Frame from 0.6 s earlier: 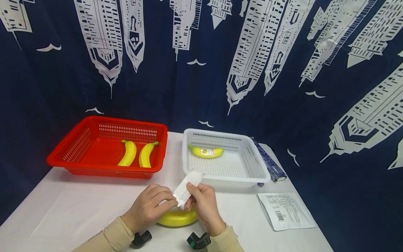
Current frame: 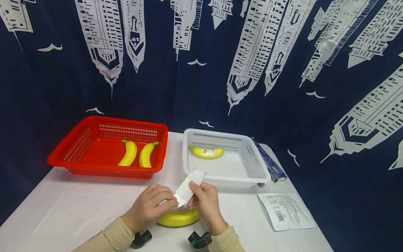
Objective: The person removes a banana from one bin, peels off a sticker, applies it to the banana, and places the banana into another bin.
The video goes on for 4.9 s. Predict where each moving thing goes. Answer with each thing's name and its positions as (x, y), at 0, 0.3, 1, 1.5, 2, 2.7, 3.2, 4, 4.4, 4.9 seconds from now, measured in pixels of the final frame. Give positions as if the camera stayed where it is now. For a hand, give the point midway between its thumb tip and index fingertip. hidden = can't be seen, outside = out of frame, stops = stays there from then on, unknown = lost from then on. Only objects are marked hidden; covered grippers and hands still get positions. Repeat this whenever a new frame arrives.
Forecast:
white sticker backing strip: (188, 187) (189, 186) (191, 186) (191, 186) (192, 186) (193, 186) (194, 186) (195, 185) (208, 179) (205, 180)
printed fruit sticker: hidden hidden hidden hidden hidden hidden hidden hidden (170, 208) (170, 199)
left hand: (180, 203) (180, 203) (180, 203) (181, 203) (180, 204) (180, 204) (179, 205) (178, 206) (171, 202) (171, 195)
right hand: (193, 186) (194, 186) (197, 183) (199, 182) (200, 182) (202, 180) (204, 180) (208, 179) (220, 176) (214, 178)

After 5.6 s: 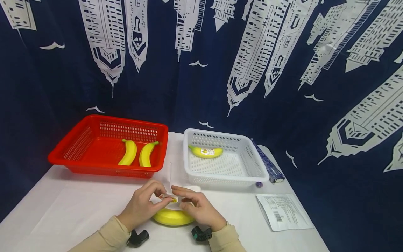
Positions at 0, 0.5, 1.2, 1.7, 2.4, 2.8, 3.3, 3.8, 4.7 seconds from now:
printed fruit sticker: (171, 199) (171, 200) (176, 198) (176, 200) (176, 209) (176, 216) stops
left hand: (173, 199) (175, 201) (176, 197) (176, 201) (175, 206) (174, 212) stops
right hand: (181, 197) (180, 199) (183, 199) (181, 199) (183, 204) (185, 211) (185, 216) stops

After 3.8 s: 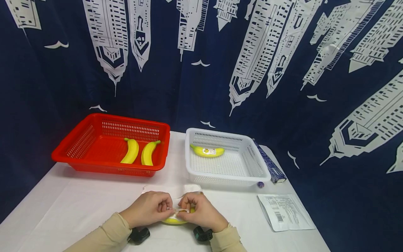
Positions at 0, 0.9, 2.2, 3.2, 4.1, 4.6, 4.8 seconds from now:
yellow banana: (176, 219) (176, 219) (176, 216) (176, 214) (176, 210) stops
left hand: (175, 211) (176, 213) (177, 212) (176, 207) (178, 201) (183, 210) (182, 209)
right hand: (184, 213) (184, 214) (184, 216) (185, 212) (186, 205) (188, 202) (186, 201)

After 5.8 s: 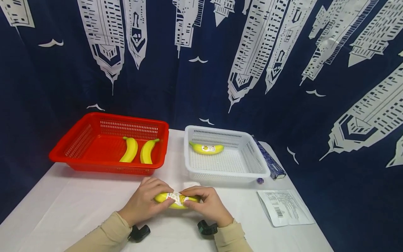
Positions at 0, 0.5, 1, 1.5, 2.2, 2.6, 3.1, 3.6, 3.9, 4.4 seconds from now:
yellow banana: (177, 201) (176, 202) (178, 202) (179, 203) (186, 215) (185, 214) (188, 213) (202, 201) (212, 168) (212, 158)
printed fruit sticker: (177, 199) (178, 201) (176, 200) (180, 202) (189, 214) (188, 213) (191, 213) (205, 200) (215, 169) (213, 157)
left hand: (178, 197) (181, 200) (178, 199) (178, 195) (179, 183) (189, 168) (192, 166) stops
right hand: (187, 199) (182, 201) (188, 201) (192, 202) (201, 215) (199, 215) (202, 214) (217, 202) (227, 175) (225, 158)

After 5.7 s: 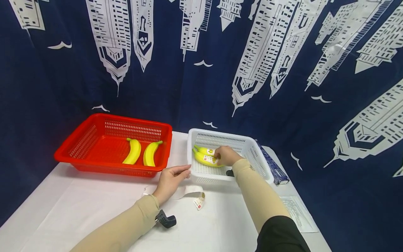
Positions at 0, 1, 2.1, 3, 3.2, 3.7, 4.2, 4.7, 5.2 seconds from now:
left hand: (195, 169) (195, 169) (128, 143) (135, 128) (139, 118) (139, 130) (139, 149) (138, 155) (138, 149)
right hand: (220, 162) (211, 148) (183, 162) (169, 163) stops

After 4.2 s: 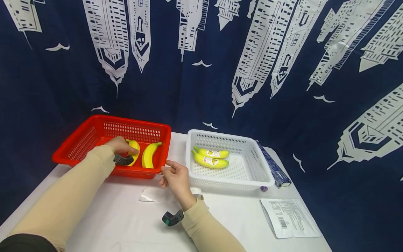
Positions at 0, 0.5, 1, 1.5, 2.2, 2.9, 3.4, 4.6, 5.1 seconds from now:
yellow banana: (134, 153) (135, 152) (134, 150) (130, 145) (159, 146) (180, 213) (175, 227) stops
white sticker backing strip: (166, 195) (166, 195) (166, 195) (166, 195) (166, 195) (166, 195) (166, 195) (174, 200) (179, 208)
left hand: (138, 151) (136, 156) (137, 151) (134, 148) (160, 151) (176, 215) (168, 225) (182, 218) (178, 200)
right hand: (167, 164) (167, 164) (167, 164) (167, 164) (172, 166) (207, 191) (204, 215) (200, 194) (195, 204)

